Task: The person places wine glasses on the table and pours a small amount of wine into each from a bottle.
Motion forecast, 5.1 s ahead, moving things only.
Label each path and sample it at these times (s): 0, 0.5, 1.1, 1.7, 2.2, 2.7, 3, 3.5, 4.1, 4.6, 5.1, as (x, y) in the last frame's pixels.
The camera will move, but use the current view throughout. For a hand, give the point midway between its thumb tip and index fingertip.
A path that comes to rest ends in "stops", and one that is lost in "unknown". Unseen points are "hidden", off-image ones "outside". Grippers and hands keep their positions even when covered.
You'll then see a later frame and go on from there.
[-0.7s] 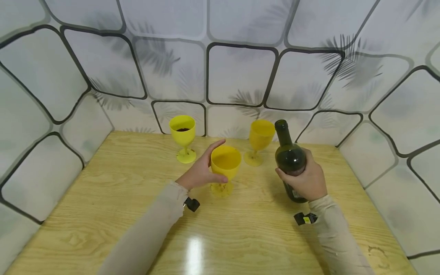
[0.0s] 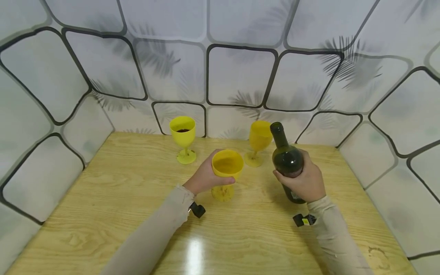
dark green wine bottle: (289, 163) (287, 164) (285, 164) (282, 163) (280, 164) (280, 163) stops
right hand: (284, 161) (283, 161) (280, 162) (278, 162) stops

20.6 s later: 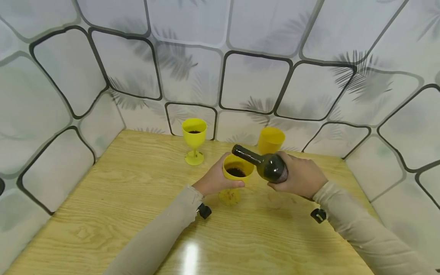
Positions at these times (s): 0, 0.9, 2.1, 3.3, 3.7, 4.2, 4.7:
yellow plastic goblet: (236, 173) (237, 173) (236, 174) (237, 166) (235, 150) (230, 139) (230, 138)
dark green wine bottle: (276, 170) (289, 165) (299, 167) (296, 167) (299, 166) (301, 165) (303, 165)
left hand: (242, 169) (243, 169) (242, 171) (242, 161) (239, 142) (232, 131) (225, 148)
right hand: (271, 172) (284, 165) (294, 164) (292, 164) (295, 163) (297, 163) (299, 162)

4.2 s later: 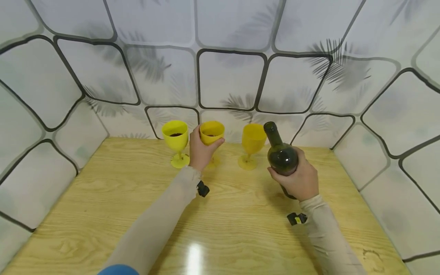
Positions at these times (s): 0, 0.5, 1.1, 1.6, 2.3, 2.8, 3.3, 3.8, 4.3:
yellow plastic goblet: (252, 142) (252, 142) (252, 142) (253, 142) (265, 154) (266, 167) (248, 183) (221, 178) (219, 177)
dark green wine bottle: (283, 160) (285, 160) (285, 160) (288, 159) (288, 158) (298, 155) (289, 158) (281, 161) (279, 163)
left hand: (213, 131) (208, 148) (243, 147) (251, 136) (269, 152) (268, 165) (250, 181) (225, 179) (222, 169)
right hand: (279, 158) (281, 157) (281, 157) (283, 157) (284, 157) (293, 153) (285, 156) (278, 159) (275, 160)

